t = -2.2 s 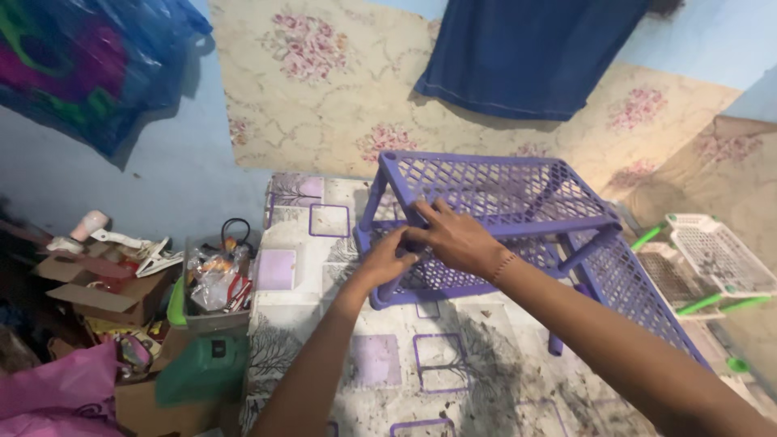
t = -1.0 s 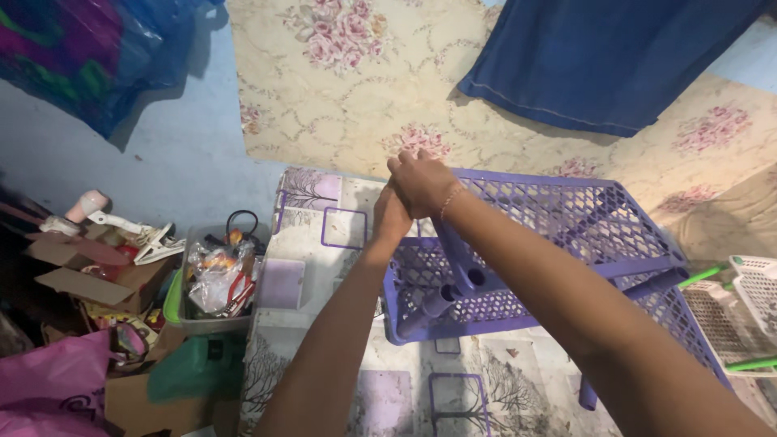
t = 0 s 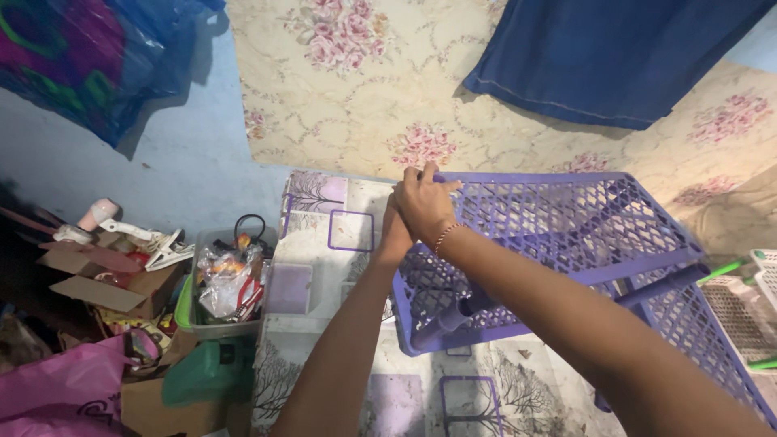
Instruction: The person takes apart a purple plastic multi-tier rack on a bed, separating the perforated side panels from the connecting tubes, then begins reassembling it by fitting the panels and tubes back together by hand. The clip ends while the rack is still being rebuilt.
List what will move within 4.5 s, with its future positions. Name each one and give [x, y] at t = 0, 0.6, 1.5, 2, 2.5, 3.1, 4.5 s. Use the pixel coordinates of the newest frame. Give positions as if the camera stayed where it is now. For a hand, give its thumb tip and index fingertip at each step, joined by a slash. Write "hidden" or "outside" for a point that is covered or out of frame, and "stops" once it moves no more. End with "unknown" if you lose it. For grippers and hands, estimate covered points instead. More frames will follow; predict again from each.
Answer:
purple perforated shelf panel: [559, 226] [555, 218] [559, 199] [598, 162] [658, 159] [728, 232] [649, 330]
left hand: [434, 192]/[434, 178] [430, 201]/[425, 194] [505, 215]/[505, 196] [530, 261]/[515, 203] [528, 276]/[523, 255] [701, 355]/[673, 321] [636, 382]/[630, 366]
right hand: [395, 203]/[409, 193] [406, 197]/[405, 181] [454, 130]/[452, 121] [697, 198]/outside outside outside [763, 385]/[767, 368]

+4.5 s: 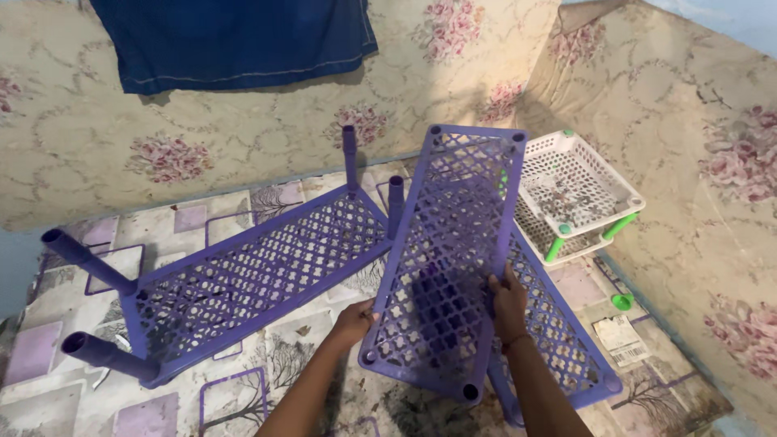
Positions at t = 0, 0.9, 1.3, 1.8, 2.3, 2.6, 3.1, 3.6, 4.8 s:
purple perforated shelf panel: [452, 249] [473, 269] [460, 267] stops
short purple tube: [396, 194] [396, 194] [396, 194] [410, 174] [400, 196] [397, 198] [398, 195] [457, 234] [445, 255]
left hand: [379, 314]/[380, 299] [419, 322]/[424, 319] [407, 271]/[398, 247] [426, 204]/[401, 181] [405, 207]/[398, 191] [402, 210]/[395, 194] [399, 212]/[389, 196] [391, 233]/[386, 220] [346, 165]/[335, 146]
right hand: [490, 277]/[500, 257] [524, 275]/[526, 265] [512, 237]/[525, 219] [394, 171]/[412, 149] [386, 184]/[396, 178] [394, 192]/[391, 187] [391, 190]/[388, 178] [451, 240]/[449, 227] [360, 125]/[357, 105]

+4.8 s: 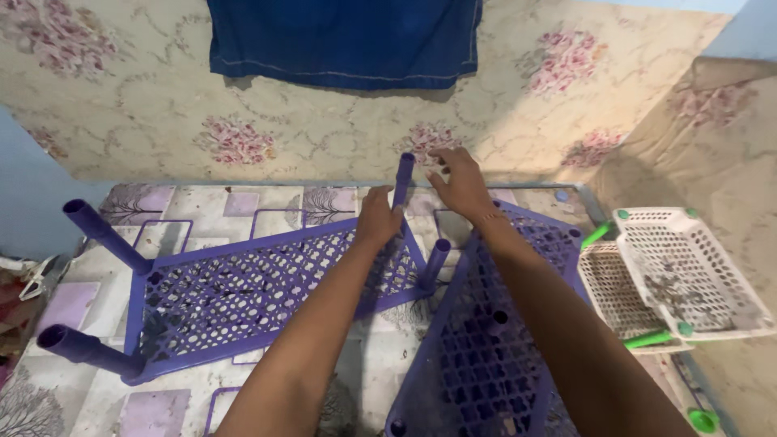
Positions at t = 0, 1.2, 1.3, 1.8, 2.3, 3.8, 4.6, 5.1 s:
short purple tube: [406, 170] [403, 185] [402, 186] [488, 257] [491, 296] [487, 291] stops
short purple tube: [68, 344] [68, 344] [68, 344] [68, 344] [68, 344] outside outside [45, 311]
left hand: [398, 207]/[390, 183] [404, 206]/[395, 196] [404, 206]/[394, 198] [380, 222]/[382, 206] [336, 236]/[334, 216] outside outside [6, 376]/outside
right hand: [427, 174]/[428, 150] [393, 187]/[395, 171] [391, 182]/[398, 171] [476, 259]/[476, 257] [502, 300]/[492, 270] outside outside outside

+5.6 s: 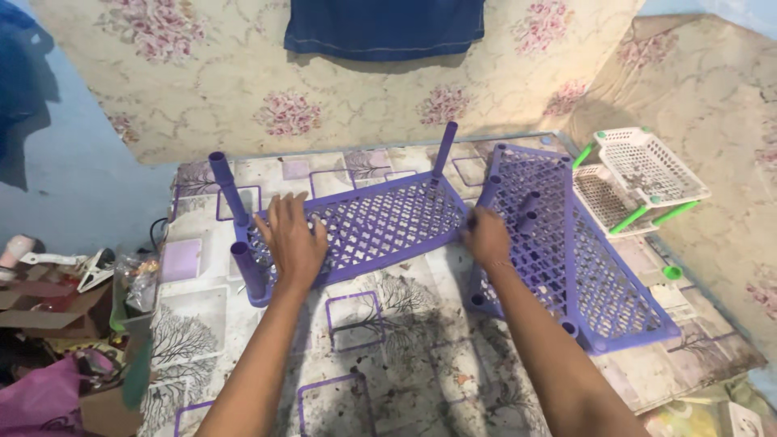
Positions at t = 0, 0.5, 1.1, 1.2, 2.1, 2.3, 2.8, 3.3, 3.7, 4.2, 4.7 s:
short purple tube: [471, 226] [515, 250] stops
short purple tube: [221, 169] [221, 169] [221, 169] [221, 169] [221, 166] [218, 162] [210, 152] [285, 145] [462, 164] [527, 227] [532, 233]
left hand: [319, 222]/[303, 193] [278, 203]/[266, 179] [236, 184]/[199, 156] [240, 181]/[202, 155] [230, 178]/[219, 168] [231, 178]/[217, 168] [230, 178]/[215, 168] [223, 191]/[209, 180] [211, 164]/[200, 171] [355, 172]/[347, 181] [427, 213]/[425, 211]
right hand: [461, 233]/[471, 222] [501, 252]/[516, 233] [283, 162]/[286, 157] [247, 156]/[254, 150] [202, 156]/[211, 147] [218, 154]/[204, 149] [203, 151]/[196, 137] [280, 150]/[279, 129] [456, 170]/[469, 154] [527, 236]/[529, 226] [531, 209]/[539, 201]

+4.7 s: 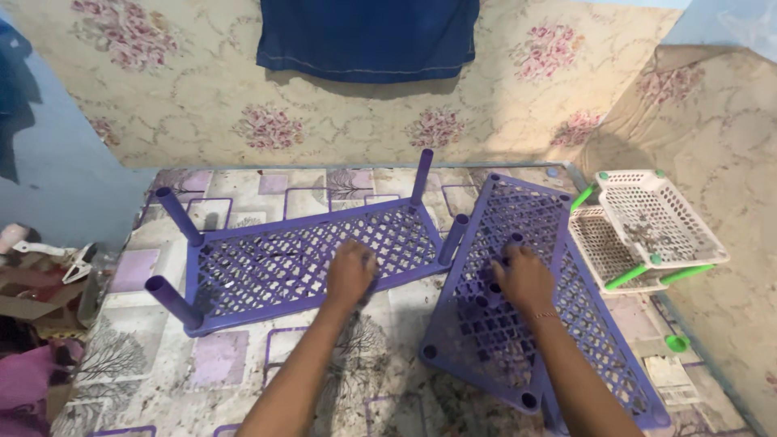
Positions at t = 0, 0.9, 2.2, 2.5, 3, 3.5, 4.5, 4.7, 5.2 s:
long purple tube: [453, 240] [429, 231] [446, 259] [448, 264] hidden hidden hidden hidden [447, 259]
long purple tube: [421, 177] [421, 177] [421, 177] [421, 177] [403, 164] [403, 169] [403, 165] [399, 162] [433, 222]
left hand: [370, 259]/[369, 255] [399, 285]/[402, 256] [399, 278]/[402, 259] [395, 257]/[401, 244] [392, 232]/[390, 208] [392, 238]/[387, 214] stops
right hand: [494, 265]/[507, 256] [413, 212]/[421, 226] [434, 227]/[450, 214] [439, 231]/[448, 219] [389, 160]/[401, 153] [392, 154]/[394, 163] [397, 151]/[406, 147] [391, 148]/[389, 140] [422, 200]/[434, 194]

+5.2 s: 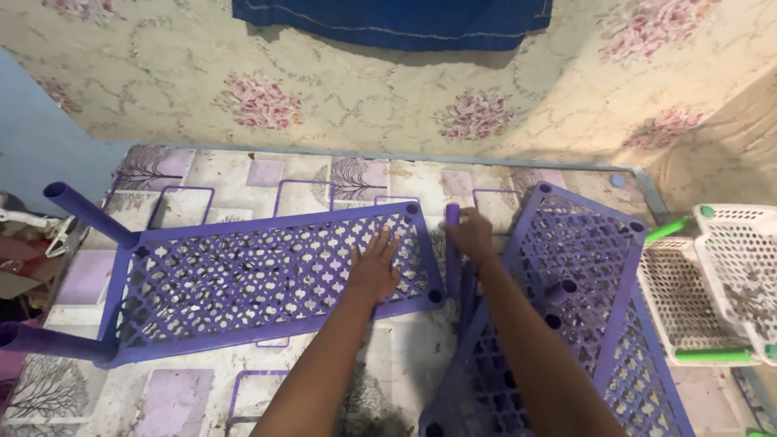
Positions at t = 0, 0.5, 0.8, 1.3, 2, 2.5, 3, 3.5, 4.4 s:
long purple tube: [453, 249] [458, 278] [447, 279] stops
long purple tube: [51, 344] [51, 344] [51, 344] [48, 341] [43, 338] [64, 327] [62, 310] [205, 296] [452, 282]
left hand: [395, 270]/[395, 238] [367, 290]/[367, 257] [284, 304]/[284, 266] outside [44, 381]/[36, 353] [62, 377]/[46, 342] [65, 374]/[44, 341] [70, 377]/[67, 337] [306, 379]/[310, 329]
right hand: [443, 221]/[459, 212] [451, 252]/[468, 233] [422, 248]/[429, 223] [137, 283]/[128, 246] outside outside outside [137, 298]/[166, 271] [429, 313]/[461, 293]

